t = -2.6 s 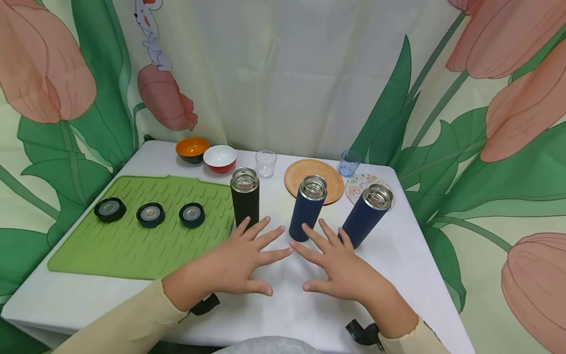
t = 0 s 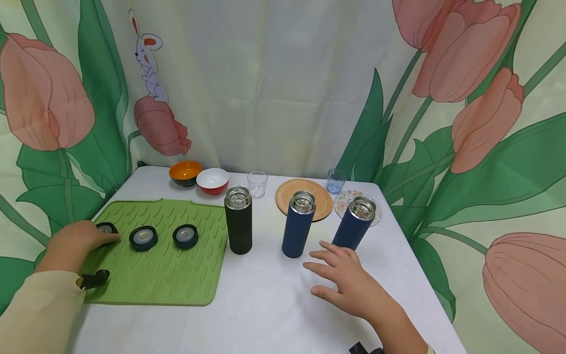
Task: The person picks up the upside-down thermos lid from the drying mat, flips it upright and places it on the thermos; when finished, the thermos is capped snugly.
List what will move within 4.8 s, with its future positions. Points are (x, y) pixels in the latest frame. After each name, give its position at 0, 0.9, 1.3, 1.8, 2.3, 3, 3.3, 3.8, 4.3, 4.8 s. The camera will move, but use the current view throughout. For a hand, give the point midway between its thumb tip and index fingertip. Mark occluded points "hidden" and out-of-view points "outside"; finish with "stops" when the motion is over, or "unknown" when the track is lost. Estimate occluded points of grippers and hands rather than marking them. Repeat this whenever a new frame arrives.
black thermos lid with steel top: (105, 232) (175, 237) (251, 253) (269, 256) (272, 256) (272, 266) (271, 256) (268, 251) (226, 191) (237, 192)
left hand: (105, 237) (179, 239) (252, 254) (272, 256) (273, 256) (277, 264) (275, 260) (273, 253) (231, 193) (241, 192)
right hand: (307, 279) (292, 265) (274, 259) (275, 261) (277, 260) (281, 263) (289, 249) (272, 257) (244, 223) (235, 223)

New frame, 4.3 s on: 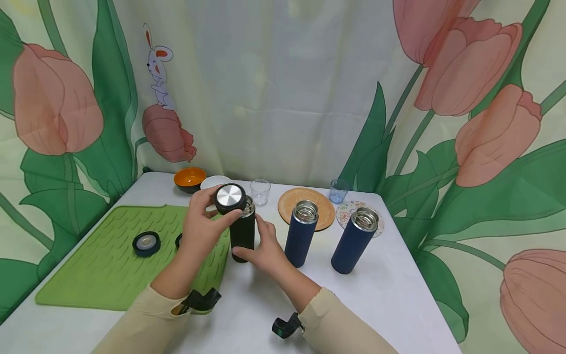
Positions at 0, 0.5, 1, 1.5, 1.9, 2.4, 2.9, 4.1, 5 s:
black thermos lid with steel top: (230, 198) (241, 199) stops
left hand: (235, 200) (245, 199) stops

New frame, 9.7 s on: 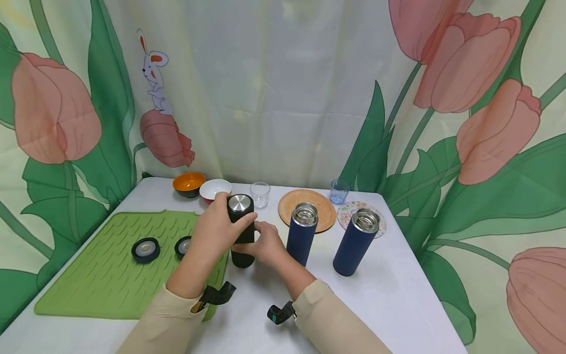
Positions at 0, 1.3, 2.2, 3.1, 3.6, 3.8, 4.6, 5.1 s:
navy blue thermos lid: (145, 250) (145, 250) hidden (169, 244) (251, 267) (263, 269) (270, 271) (269, 275)
right hand: (239, 239) (237, 239) (280, 286) (284, 284) (272, 276) (273, 273) (277, 272) (275, 277)

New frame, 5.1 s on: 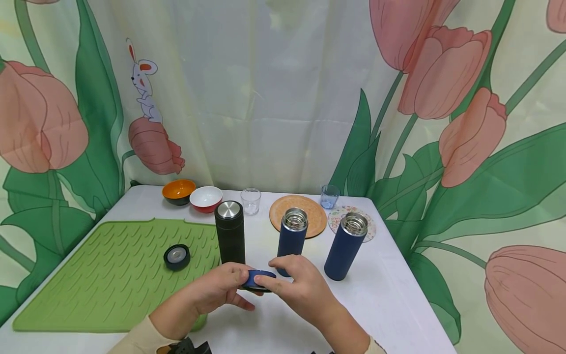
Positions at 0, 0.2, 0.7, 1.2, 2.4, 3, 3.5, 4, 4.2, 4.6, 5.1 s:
navy blue thermos lid: (259, 280) (259, 280) (261, 268) (267, 268) (265, 276) (290, 215) (295, 212) stops
left hand: (260, 277) (261, 276) (265, 270) (272, 270) (272, 279) (296, 219) (301, 213) stops
right hand: (266, 282) (267, 279) (272, 267) (275, 267) (296, 240) stops

